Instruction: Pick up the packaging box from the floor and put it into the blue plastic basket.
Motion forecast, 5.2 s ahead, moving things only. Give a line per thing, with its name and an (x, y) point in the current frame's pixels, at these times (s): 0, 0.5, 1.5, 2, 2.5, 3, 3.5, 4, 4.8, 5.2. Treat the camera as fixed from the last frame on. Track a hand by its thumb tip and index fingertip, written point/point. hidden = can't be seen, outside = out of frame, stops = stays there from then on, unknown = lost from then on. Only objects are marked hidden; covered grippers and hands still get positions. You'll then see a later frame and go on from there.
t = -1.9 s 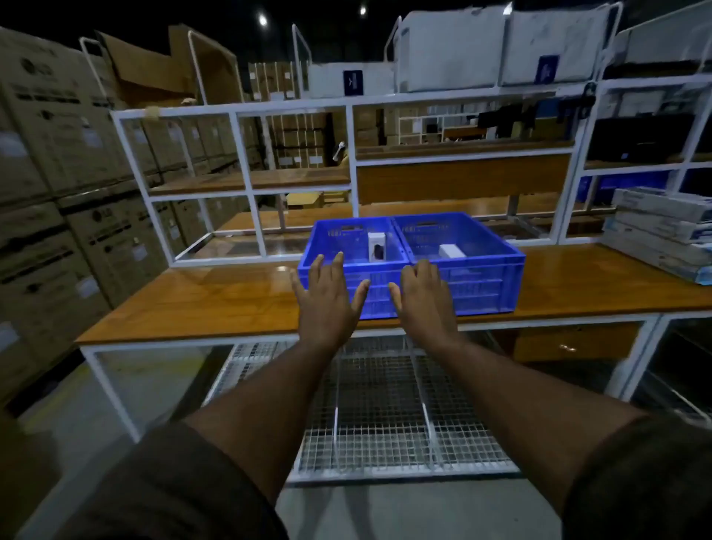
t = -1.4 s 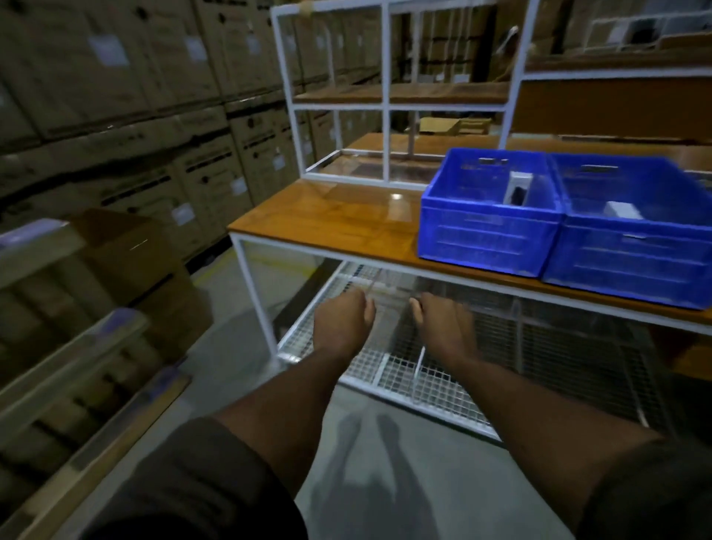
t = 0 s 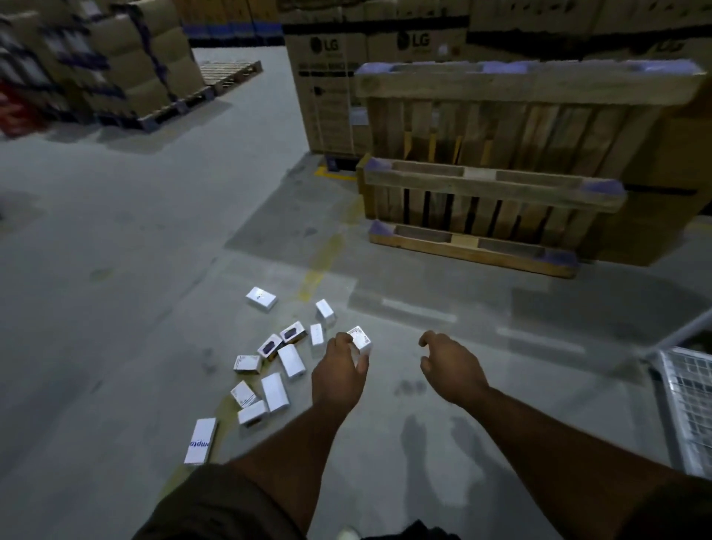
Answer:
white and brown charger box: (359, 338) (359, 338) (359, 338) (359, 338) (359, 338) (357, 335) (359, 345) (341, 344) (317, 367) (312, 351)
left hand: (362, 350)/(349, 341) (299, 350)/(290, 342) (305, 277)/(299, 278) (295, 263)/(282, 264) (334, 286)/(327, 292) (360, 324)/(348, 332) (362, 333)/(349, 342) (327, 331)/(335, 330) (309, 345)/(308, 361) (307, 325)/(308, 339)
right hand: (421, 353)/(419, 338) (356, 346)/(358, 328) (348, 259)/(348, 249) (325, 246)/(323, 239) (342, 271)/(339, 268) (354, 320)/(353, 317) (355, 330)/(355, 331) (337, 325)/(335, 327) (310, 341)/(322, 334) (311, 324)/(316, 323)

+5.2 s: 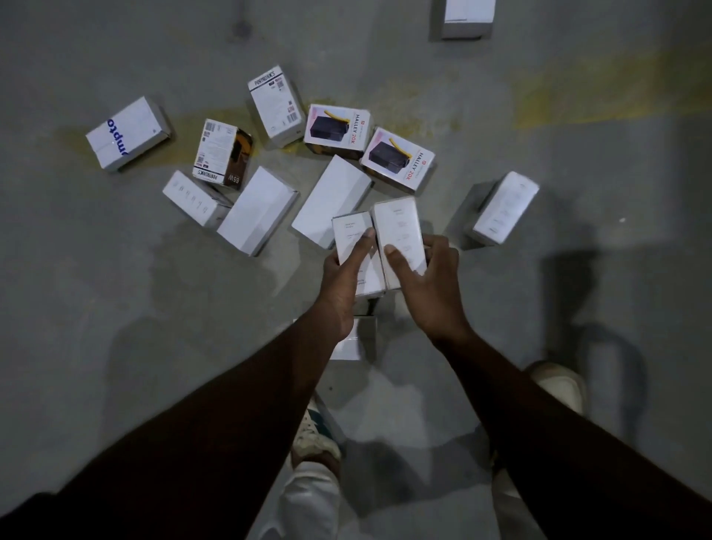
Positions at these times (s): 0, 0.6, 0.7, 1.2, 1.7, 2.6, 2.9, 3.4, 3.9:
white and brown charger box: (357, 254) (398, 271) (398, 273) (358, 243) hidden hidden hidden hidden hidden
white and brown charger box: (400, 239) (450, 264) (452, 265) (666, 190) hidden hidden hidden hidden hidden
left hand: (382, 235)/(368, 239) (443, 265)/(426, 258) (443, 270)/(429, 261) unknown
right hand: (394, 246)/(416, 242) (472, 261)/(478, 271) (480, 259)/(486, 270) unknown

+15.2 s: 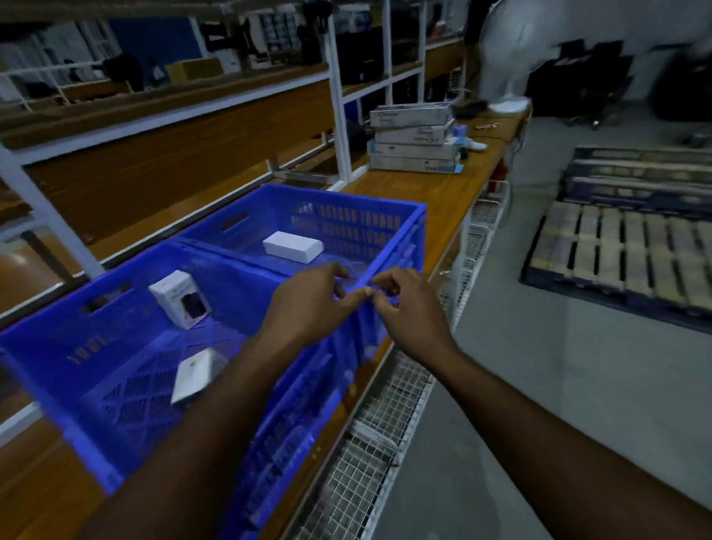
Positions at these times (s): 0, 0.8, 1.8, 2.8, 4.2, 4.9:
left hand: (378, 286)/(355, 269) outside unknown
right hand: (377, 289)/(381, 287) outside unknown

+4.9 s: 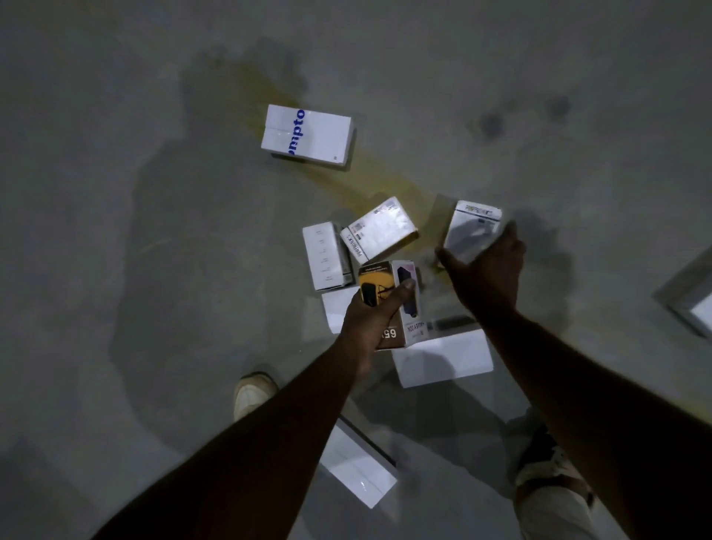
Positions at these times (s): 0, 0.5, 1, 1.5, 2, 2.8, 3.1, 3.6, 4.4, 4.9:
white and brown charger box: (392, 303) (365, 302) (335, 327) (310, 329) hidden hidden hidden hidden hidden hidden
white and brown charger box: (471, 233) (479, 249) (382, 315) (366, 333) outside hidden hidden hidden hidden hidden
left hand: (410, 289)/(402, 290) (381, 283)/(374, 285) (367, 306)/(349, 304) (356, 316)/(338, 295) unknown
right hand: (436, 253)/(507, 226) (437, 267)/(494, 246) (382, 321)/(398, 298) (366, 327)/(366, 313) unknown

